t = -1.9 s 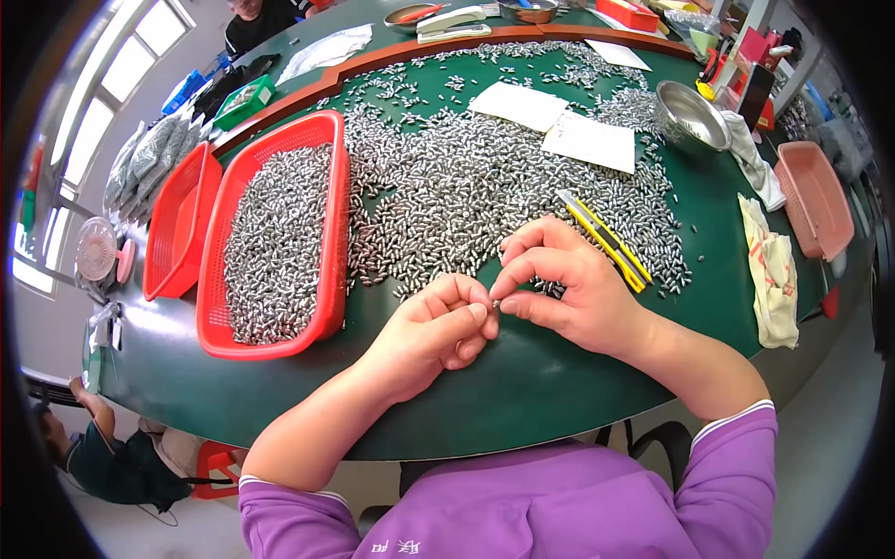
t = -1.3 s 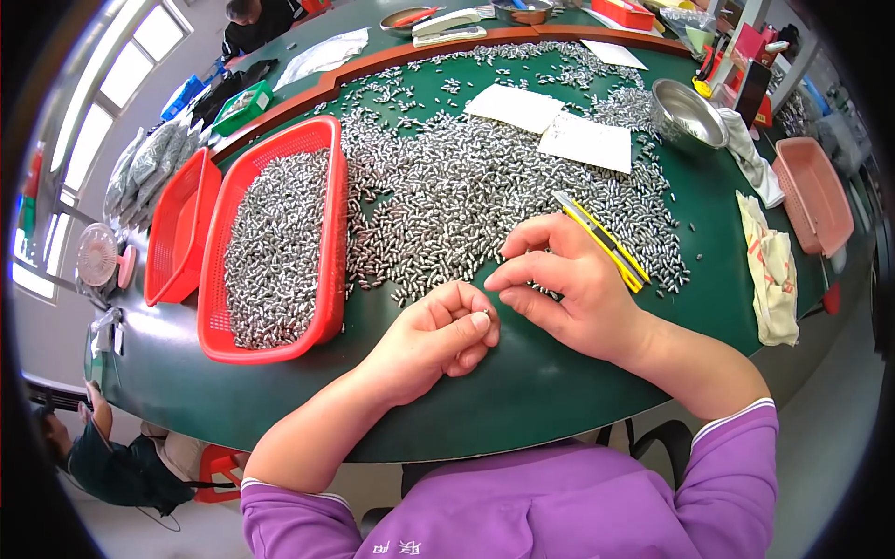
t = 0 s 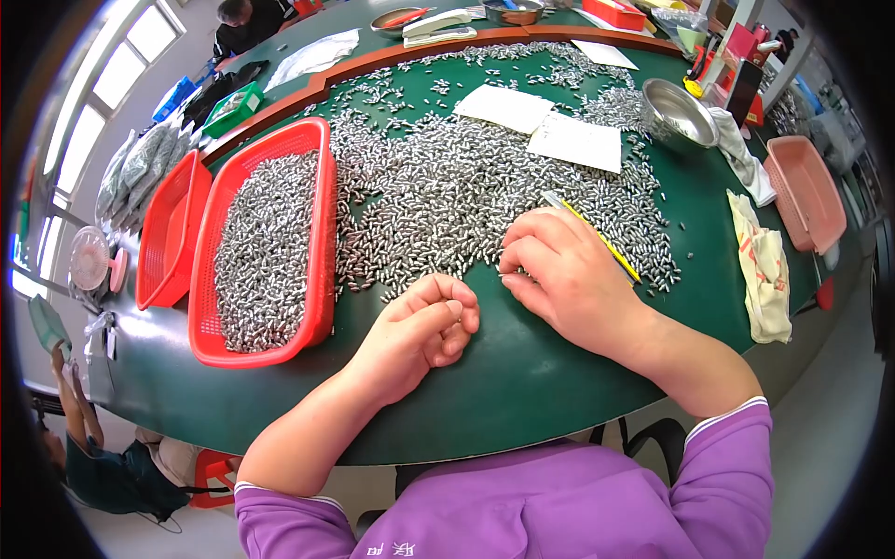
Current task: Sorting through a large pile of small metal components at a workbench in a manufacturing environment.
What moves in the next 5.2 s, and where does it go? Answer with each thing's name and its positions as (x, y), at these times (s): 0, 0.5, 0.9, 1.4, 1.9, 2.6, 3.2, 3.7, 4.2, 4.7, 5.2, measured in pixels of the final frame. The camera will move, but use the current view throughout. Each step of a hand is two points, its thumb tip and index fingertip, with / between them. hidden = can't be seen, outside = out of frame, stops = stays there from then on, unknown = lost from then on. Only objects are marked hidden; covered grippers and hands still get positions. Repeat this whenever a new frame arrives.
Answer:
yellow utility knife: (596, 235) (596, 235) (596, 235) (596, 235) (578, 226) (518, 325) (514, 338) (513, 336) (514, 330) (596, 236) (596, 236)
small silver metal pellet: (502, 274) (484, 313) (482, 310) (474, 305) (468, 307) (461, 326) (461, 327) (462, 327) (462, 326) (454, 298) hidden
left hand: (455, 306)/(467, 297) (473, 315)/(479, 312) (474, 312)/(478, 318) (466, 307)/(476, 307) (463, 314)/(461, 304) (453, 337)/(445, 324) (453, 335)/(445, 330) (455, 334)/(442, 332) (453, 333)/(443, 328) (449, 297)/(449, 309) (442, 301)/(453, 311)
right hand: (515, 281)/(521, 270) (494, 318)/(485, 300) (496, 312)/(482, 291) (498, 307)/(491, 296) (566, 232)/(565, 201) (512, 343)/(501, 308) (509, 345)/(498, 325) (502, 341)/(487, 321) (504, 335)/(489, 324) (521, 262)/(510, 248) (492, 276)/(495, 266)

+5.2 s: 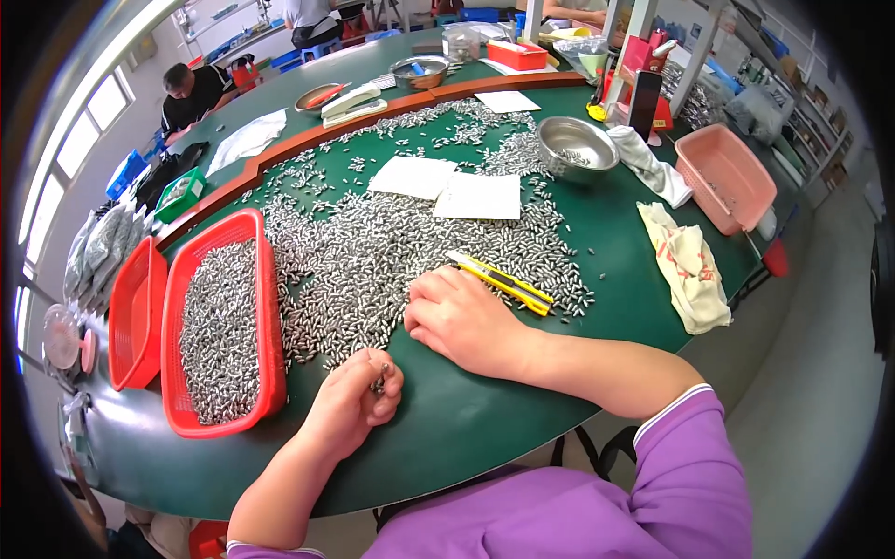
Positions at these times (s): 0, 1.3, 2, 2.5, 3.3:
yellow utility knife: (502, 282) (502, 282) (502, 282) (492, 267) (445, 378)
left hand: (377, 362)/(388, 369) (394, 366)/(405, 369) (391, 362)/(401, 361) (397, 377)/(390, 373) (393, 386)/(384, 381)
right hand: (418, 334)/(419, 324) (417, 370)/(403, 359) (427, 356)/(406, 350) (486, 274)/(488, 256) (438, 386)/(432, 369)

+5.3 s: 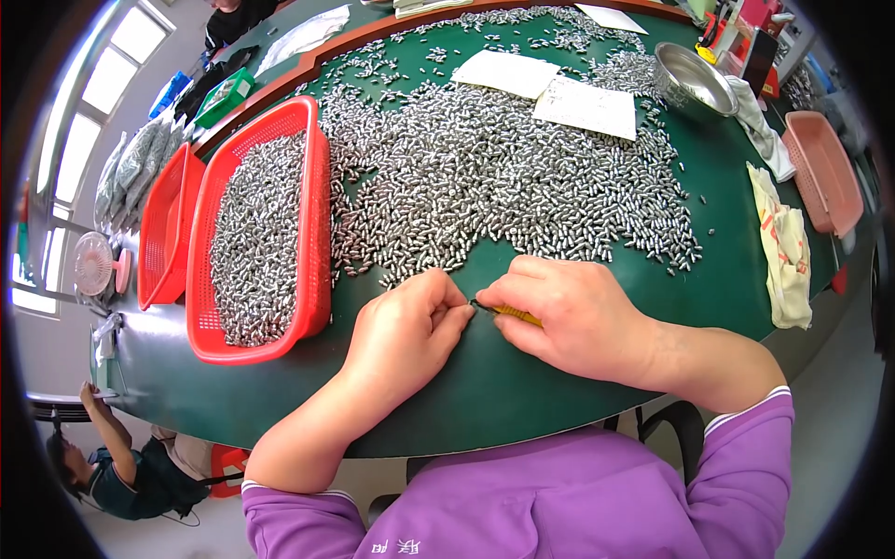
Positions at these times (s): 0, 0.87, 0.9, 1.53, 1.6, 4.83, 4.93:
yellow utility knife: (520, 316) (521, 316) (522, 316) (530, 267) (550, 222) (606, 209) (606, 209)
left hand: (462, 312)/(449, 308) (461, 312)/(446, 309) (461, 311)/(447, 309) (458, 311)/(444, 307) (459, 309)/(446, 305) (497, 289)/(496, 308) (495, 291)/(496, 306)
right hand: (508, 320)/(494, 301) (505, 319)/(497, 302) (505, 319)/(497, 302) (519, 271)/(508, 252) (539, 224)/(528, 201) unknown

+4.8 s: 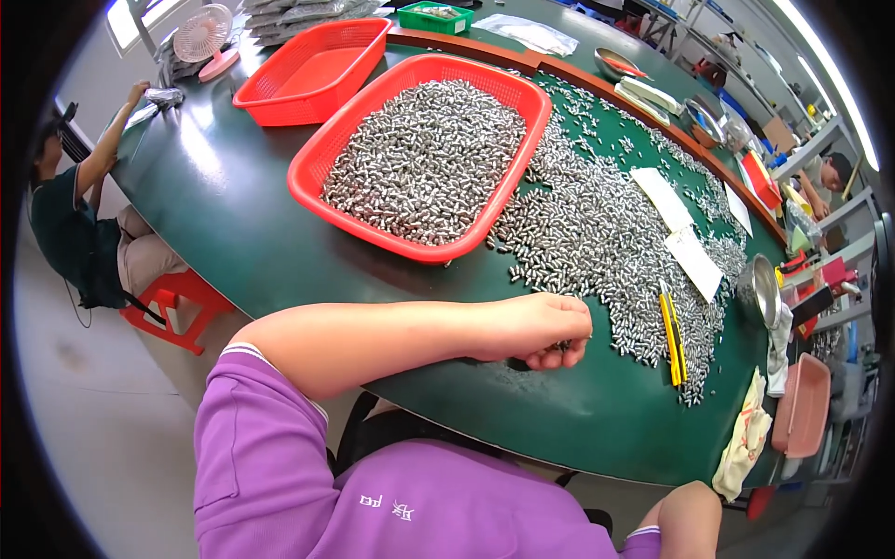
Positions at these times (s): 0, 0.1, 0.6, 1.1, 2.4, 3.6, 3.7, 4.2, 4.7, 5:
handful of small metal pellets: (559, 345) (554, 343) hidden hidden hidden hidden hidden hidden hidden (546, 321)
left hand: (587, 333)/(575, 346) (584, 333)/(574, 344) (583, 329)/(578, 335) (586, 352)/(573, 350) (581, 330)/(577, 336) (589, 333)/(585, 337) (590, 332)/(585, 336) (585, 331)/(579, 337) (584, 335)/(581, 336) (571, 335)/(566, 329)

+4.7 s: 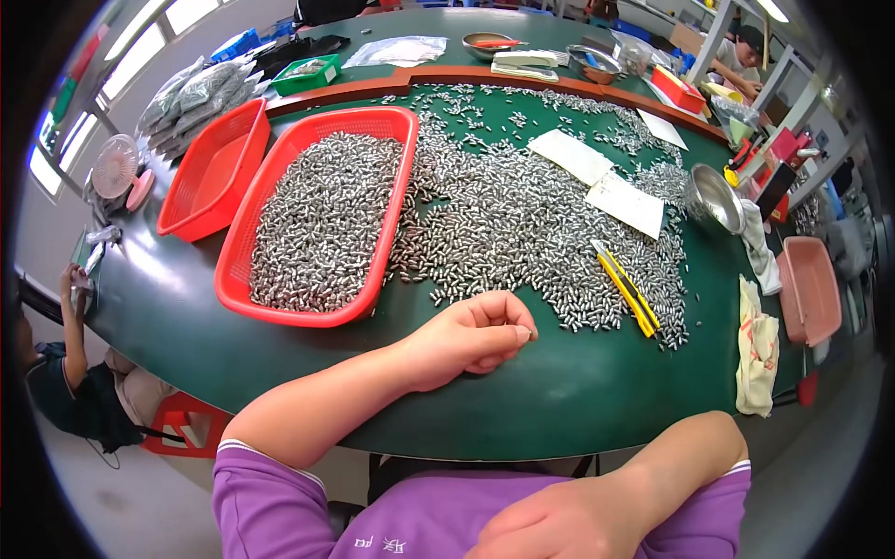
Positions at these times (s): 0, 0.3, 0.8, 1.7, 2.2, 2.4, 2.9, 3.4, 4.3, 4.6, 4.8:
yellow utility knife: (626, 288) (626, 288) (618, 277) (544, 351) (541, 354) (544, 353) (541, 355) (541, 353) (624, 267) (629, 284) (629, 284)
handful of small metal pellets: hidden (485, 329) hidden hidden hidden hidden hidden hidden (463, 319) (472, 316) (473, 317)
small silver metal pellet: (533, 335) (519, 334) (500, 333) (495, 336) (495, 336) (498, 336) (495, 336) (494, 337) (502, 322) (486, 301) hidden
left hand: (524, 331)/(524, 331) (515, 334)/(510, 329) (494, 339)/(489, 325) (487, 342)/(479, 332) (488, 341)/(477, 334) (490, 341)/(478, 334) (486, 341)/(476, 335) (486, 341)/(475, 336) (494, 326)/(486, 322) (486, 293)/(485, 306) (479, 289)/(484, 311)
right hand: outside (648, 529)/(644, 529) (616, 287)/(625, 269) (541, 358)/(529, 327) (537, 360)/(524, 336) (536, 356)/(520, 332) (533, 360)/(520, 335) (533, 359)/(522, 335) (608, 269)/(607, 238) (566, 312)/(574, 303) (555, 320)/(561, 311)

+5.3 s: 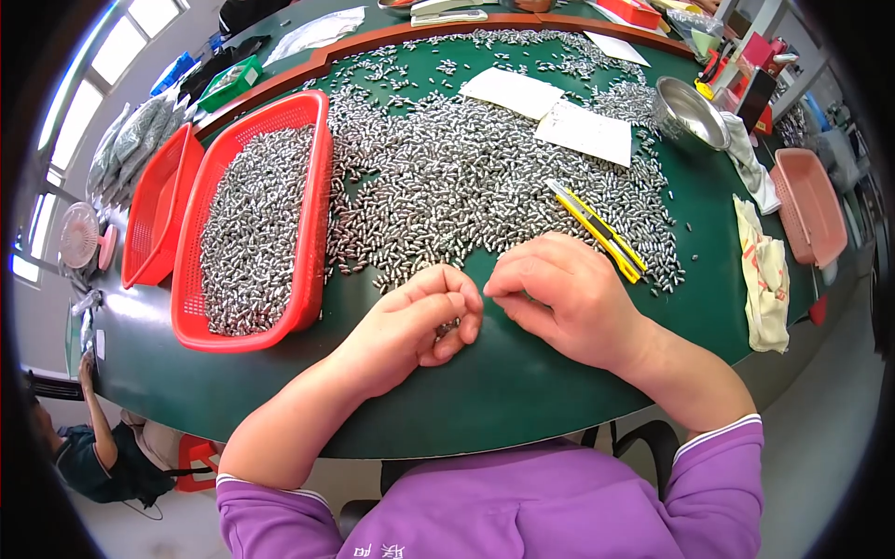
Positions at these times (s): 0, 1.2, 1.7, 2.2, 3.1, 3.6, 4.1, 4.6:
left hand: (456, 290)/(470, 298) (463, 294)/(476, 307) (455, 300)/(470, 293) (451, 293)/(464, 287) (440, 275)/(450, 272) (446, 278)/(453, 277) (447, 280)/(452, 279) (452, 287)/(458, 283)
right hand: (507, 295)/(504, 287) (502, 304)/(491, 289) (525, 268)/(525, 255) (512, 283)/(492, 267) (510, 289)/(506, 271) (520, 290)/(506, 271) (643, 144)/(657, 137) (528, 278)/(530, 265)

